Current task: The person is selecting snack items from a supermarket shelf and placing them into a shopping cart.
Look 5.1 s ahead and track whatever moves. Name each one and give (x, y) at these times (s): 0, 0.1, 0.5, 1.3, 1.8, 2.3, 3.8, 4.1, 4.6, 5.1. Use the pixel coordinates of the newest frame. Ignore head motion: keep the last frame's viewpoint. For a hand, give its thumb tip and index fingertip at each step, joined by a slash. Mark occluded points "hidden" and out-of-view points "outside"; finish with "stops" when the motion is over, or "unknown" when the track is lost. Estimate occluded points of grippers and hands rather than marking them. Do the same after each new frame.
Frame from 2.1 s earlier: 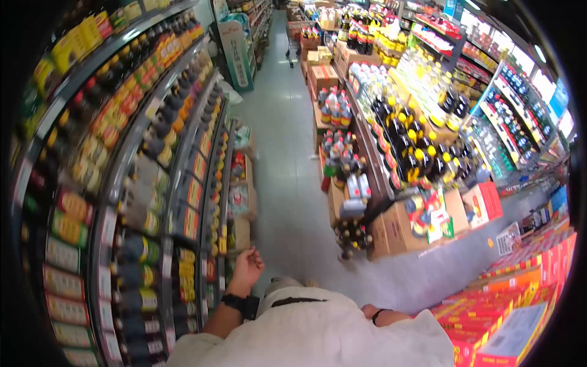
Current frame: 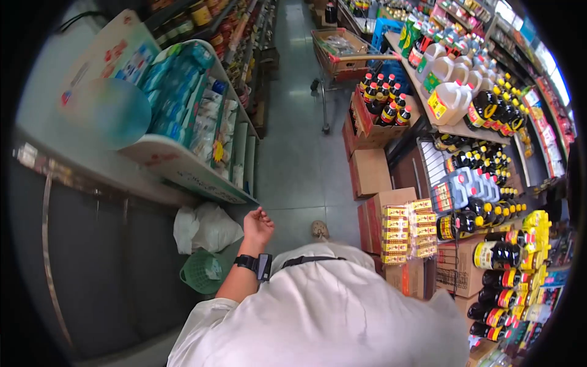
open cardboard box of wrapped steel bowls and goods: (342, 50) (342, 50) (342, 50) (342, 50) (342, 50) (339, 51) (334, 50) (336, 44) (337, 33) (331, 9)
left hand: (259, 206)/(260, 205) (257, 175)/(257, 174) (254, 96)/(254, 94) (293, 29)/(293, 29) (328, 20)/(328, 23) (326, 37)/(325, 40) (323, 29)/(321, 31) (322, 21)/(320, 22) (320, 3)/(319, 5) outside
right hand: (381, 260)/(382, 254) (371, 234)/(372, 235) (321, 84)/(321, 85) (331, 22)/(334, 24) (332, 33)/(333, 36) (330, 36)/(330, 40) (353, 53)/(352, 61) (353, 45)/(353, 53) (348, 23)/(348, 32) (341, 3)/(343, 12)

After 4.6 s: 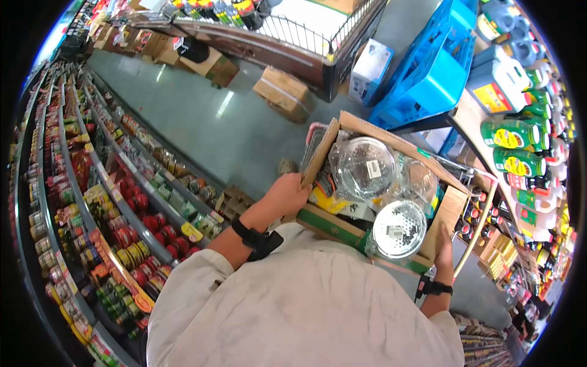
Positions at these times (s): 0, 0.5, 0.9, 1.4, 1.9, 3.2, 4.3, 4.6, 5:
open cardboard box of wrapped steel bowls and goods: (381, 191) (318, 154) (224, 97) (195, 89) (190, 93) (204, 88) (263, 112) (313, 138) (339, 149)
left hand: (312, 190)/(305, 189) (212, 143)/(215, 144) (157, 110)/(161, 112) (150, 101)/(151, 103) (143, 112)/(144, 114) (162, 97)/(164, 97) (212, 87)/(214, 86) (259, 106)/(257, 107) (292, 124)/(289, 124)
right hand: (444, 226)/(436, 221) (403, 186)/(402, 182) (301, 105)/(315, 116) (231, 77)/(254, 88) (213, 95)/(233, 97) (220, 94)/(250, 101) (302, 147)/(317, 162) (359, 179)/(362, 183) (380, 179)/(378, 187)

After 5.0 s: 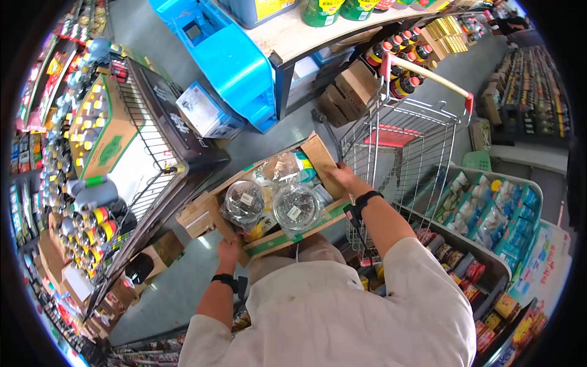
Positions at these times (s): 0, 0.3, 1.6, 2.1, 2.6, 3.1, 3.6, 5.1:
metal shopping cart: (399, 161) (399, 161) (399, 161) (399, 161) (399, 161) (371, 181) (369, 177) (367, 189)
open cardboard box of wrapped steel bowls and goods: (275, 197) (266, 195) (250, 181) (253, 178) stops
left hand: (235, 235)/(233, 235) (236, 227)/(238, 230) (227, 205)/(227, 209) (231, 206)/(229, 206) (236, 242)/(238, 241) (198, 270)/(199, 270) (300, 181)/(302, 179) (343, 128)/(327, 121)
right hand: (323, 167)/(331, 166) (301, 160)/(310, 163) (281, 151)/(278, 156) (289, 164)/(293, 168) (275, 241)/(279, 231) (335, 266)/(343, 248) (348, 277)/(351, 270) (380, 267)/(375, 269)

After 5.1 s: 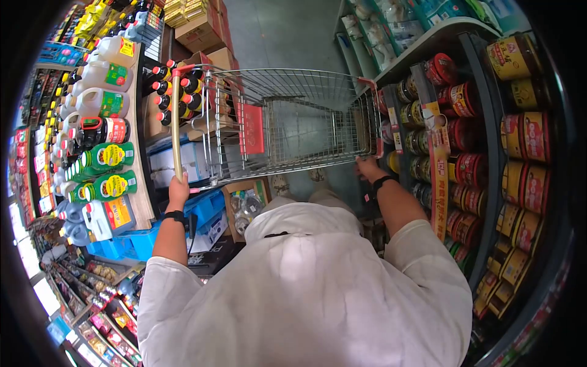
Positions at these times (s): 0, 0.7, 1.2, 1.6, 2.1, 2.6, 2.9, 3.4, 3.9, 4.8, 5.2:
metal shopping cart: (289, 124) (293, 123) (295, 127) (295, 127) (287, 129) (288, 151) (293, 156) (296, 149) (289, 139) (296, 136) (295, 134)
left hand: (186, 170)/(182, 177) (210, 186)/(207, 195) (217, 198)/(211, 207) (215, 195)/(210, 201) (194, 189)/(186, 183) (189, 191)/(182, 182) (191, 194)/(184, 185) (197, 201)/(190, 192) (196, 201)/(188, 193) (219, 207)/(214, 208) (213, 206)/(207, 204)
right hand: (356, 155)/(358, 159) (371, 136)/(372, 141) (376, 136)/(374, 141) (375, 137)/(373, 143) (362, 157)/(359, 165) (354, 195)/(353, 199) (356, 210)/(352, 213) (363, 199)/(360, 202) (361, 171)/(358, 173) (376, 147)/(372, 149) (372, 151)/(369, 155)

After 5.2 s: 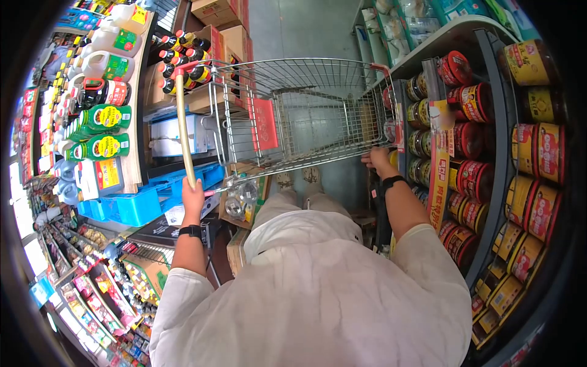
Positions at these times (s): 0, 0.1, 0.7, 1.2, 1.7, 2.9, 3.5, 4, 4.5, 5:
metal shopping cart: (295, 117) (293, 118) (277, 145) (273, 165) (307, 142) (289, 13) outside outside outside outside
left hand: (198, 177)/(193, 175) (195, 174)/(188, 170) (173, 158)/(167, 150) (184, 124)/(178, 114) (244, 158)/(220, 141) (250, 79)/(247, 75) outside outside outside outside
right hand: (373, 146)/(369, 150) (369, 151)/(366, 155) (334, 210)/(334, 221) (321, 249)/(321, 258) (330, 233)/(328, 236) (322, 77)/(334, 72) outside outside outside outside

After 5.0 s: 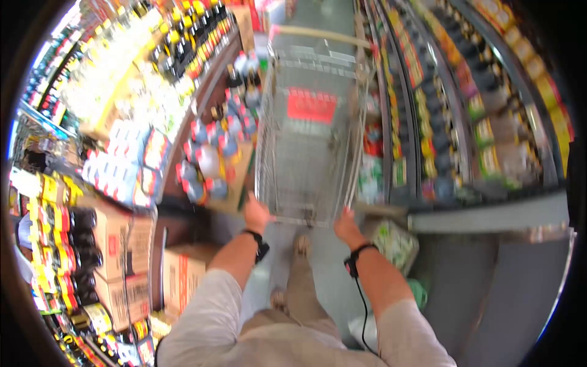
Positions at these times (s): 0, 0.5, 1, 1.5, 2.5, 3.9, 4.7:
metal shopping cart: (310, 130) (322, 69) (327, 29) (327, 7) outside outside outside
left hand: (267, 216)/(258, 209) (286, 103)/(282, 102) (303, 50)/(297, 48) (310, 15)/(309, 15) outside outside outside
right hand: (339, 232)/(348, 220) (347, 151)/(349, 144) (349, 72)/(349, 68) (348, 38)/(348, 38) outside outside outside

